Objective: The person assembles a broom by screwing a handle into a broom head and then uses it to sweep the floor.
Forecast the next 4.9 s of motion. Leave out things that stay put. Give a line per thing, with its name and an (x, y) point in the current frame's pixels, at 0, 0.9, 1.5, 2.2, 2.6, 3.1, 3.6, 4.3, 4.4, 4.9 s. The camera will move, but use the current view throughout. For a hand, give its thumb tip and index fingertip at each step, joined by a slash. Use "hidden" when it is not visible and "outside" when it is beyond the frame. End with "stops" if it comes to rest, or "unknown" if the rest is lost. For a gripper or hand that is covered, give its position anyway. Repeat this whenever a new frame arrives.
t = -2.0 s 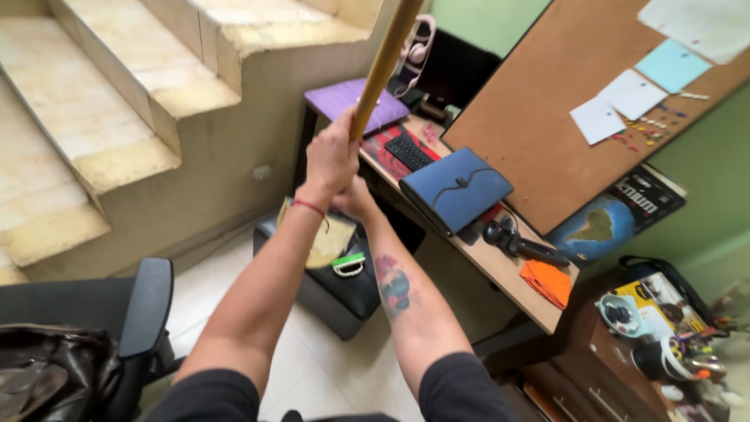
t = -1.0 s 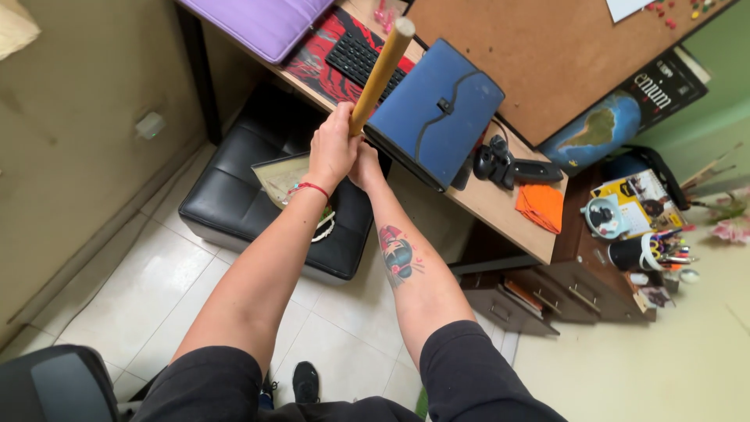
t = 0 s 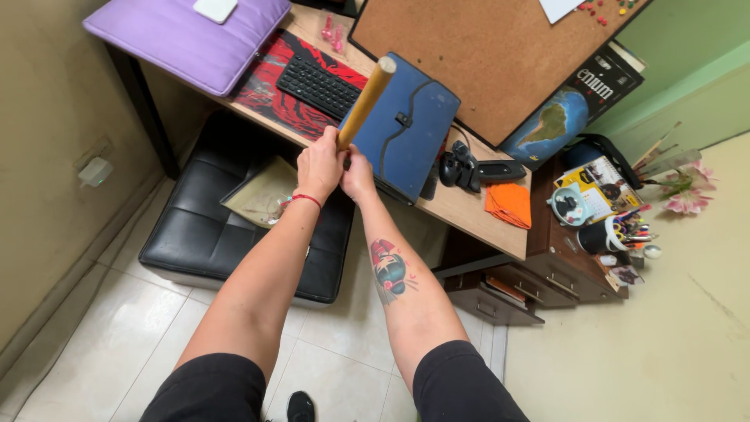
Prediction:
long-handled yellow dustpan: (267, 195) (262, 192) (238, 203) (251, 209) (263, 211) stops
left hand: (345, 151)/(337, 136) (351, 125)/(344, 112) (334, 96)/(319, 86) (347, 109)/(339, 92) (355, 175)/(353, 163) (397, 216)/(400, 204) (525, 344)/(540, 326) outside outside outside
right hand: (348, 145)/(342, 144) (347, 181)/(356, 152) (344, 192)/(345, 171) (346, 196)/(349, 173) (365, 181)/(361, 175) (398, 207)/(400, 199) (528, 323)/(539, 312) outside outside outside

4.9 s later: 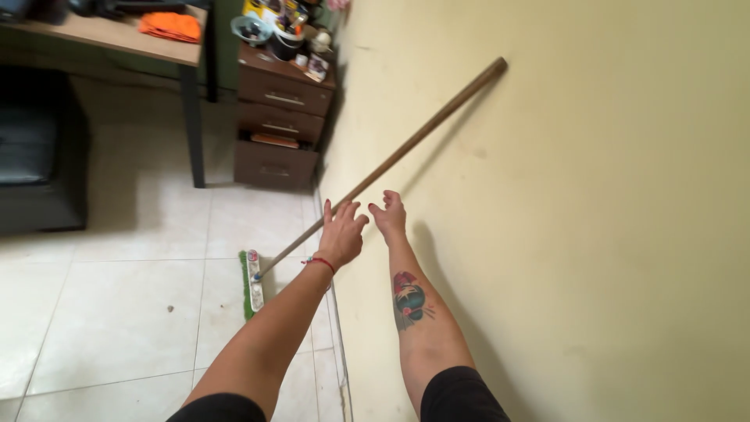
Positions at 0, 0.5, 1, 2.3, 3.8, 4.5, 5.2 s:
green-bristled broom with wooden handle: (361, 189) (353, 208) (323, 187) (248, 216) (370, 229) (346, 234) (386, 296)
left hand: (353, 235)/(364, 222) (336, 244)/(338, 226) (325, 221)/(309, 192) (269, 198)/(262, 210) (411, 244)/(401, 237) (374, 237)/(364, 229) (434, 311)/(412, 312)
right hand: (369, 206)/(386, 193) (376, 177)/(403, 167) (329, 122)/(331, 144) (227, 117)/(258, 151) (415, 223)/(418, 242) (372, 247)/(377, 257) (458, 300)/(470, 334)

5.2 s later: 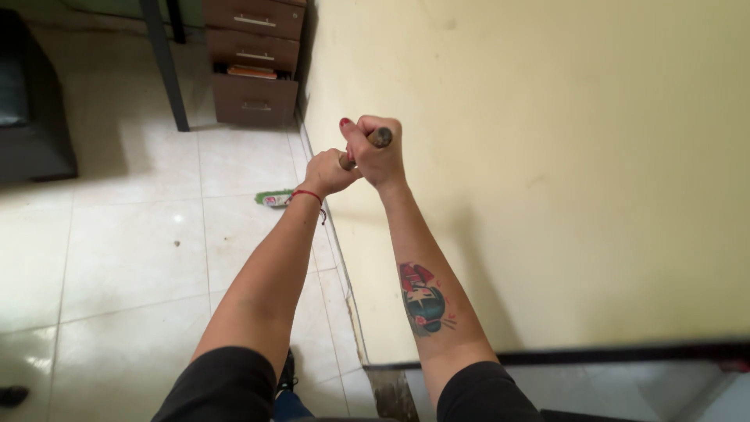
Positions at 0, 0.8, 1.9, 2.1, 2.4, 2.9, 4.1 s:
green-bristled broom with wooden handle: (328, 171) (349, 245) (277, 275) (314, 295) (225, 283) (146, 347) outside
left hand: (364, 171)/(346, 176) (392, 230)/(372, 225) (335, 217)/(322, 220) (363, 215)/(352, 232) (274, 225)/(271, 229) (227, 267)/(214, 275) outside
right hand: (346, 117)/(359, 146) (396, 208)/(400, 233) (295, 191)/(317, 214) (350, 174)/(379, 218) (278, 236)/(284, 268) (131, 299)/(156, 320) outside

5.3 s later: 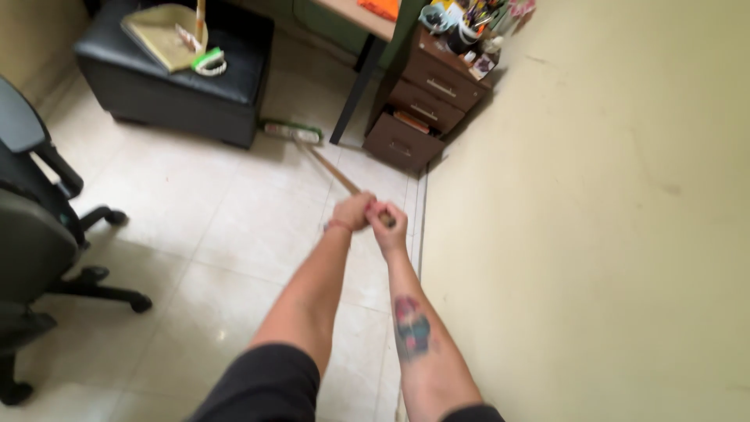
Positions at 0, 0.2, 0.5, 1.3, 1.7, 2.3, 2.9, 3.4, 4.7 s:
green-bristled broom with wooden handle: (348, 186) (375, 210) (454, 335) outside (545, 397) outside outside outside outside
left hand: (377, 213)/(375, 203) (413, 236)/(402, 225) (525, 323)/(508, 320) outside (574, 394)/(564, 389) outside outside outside outside
right hand: (370, 210)/(374, 215) (431, 231)/(428, 235) (685, 320)/(663, 361) outside outside outside outside outside outside

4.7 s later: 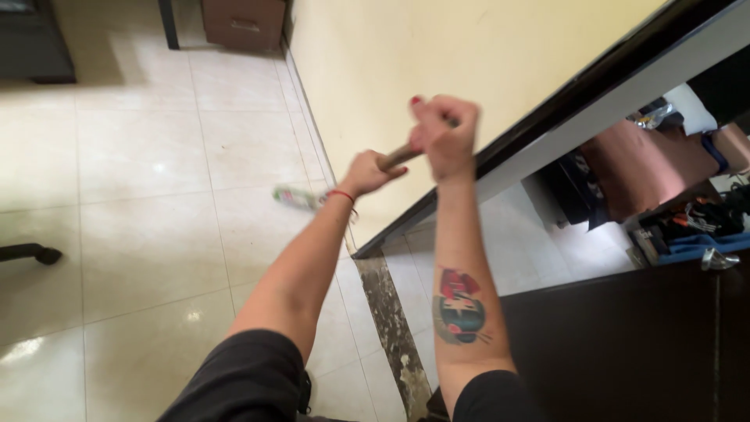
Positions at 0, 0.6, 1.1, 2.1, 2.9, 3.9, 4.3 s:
green-bristled broom with wooden handle: (363, 173) (240, 156) (113, 172) (52, 167) outside outside outside
left hand: (402, 174)/(384, 174) (296, 140)/(284, 145) (185, 166)/(169, 164) (116, 122)/(94, 137) (1, 9)/outside outside outside
right hand: (415, 98)/(425, 128) (309, 43)/(322, 78) (155, 160)/(179, 170) outside outside outside outside

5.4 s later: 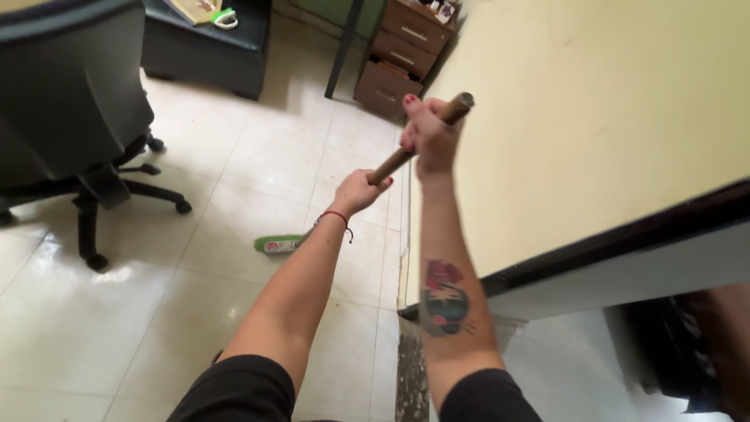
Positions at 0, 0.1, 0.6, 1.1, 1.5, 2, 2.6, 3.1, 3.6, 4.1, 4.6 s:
long-handled yellow dustpan: (197, 9) (197, 9) (197, 9) (197, 9) (197, 9) (197, 9) (197, 9) (197, 9) (197, 9) outside outside
green-bristled broom with wooden handle: (357, 191) (356, 191) (359, 145) (360, 91) (363, 70) (352, 8) outside outside outside stops
left hand: (392, 182)/(383, 189) (385, 180)/(377, 188) (370, 148)/(363, 154) (369, 95)/(362, 103) (365, 91)/(359, 94) (353, 32)/(348, 34) outside outside outside outside outside
right hand: (411, 97)/(418, 124) (394, 105)/(402, 133) (362, 98)/(366, 119) (359, 49)/(362, 66) (357, 42)/(359, 54) outside outside outside outside outside outside

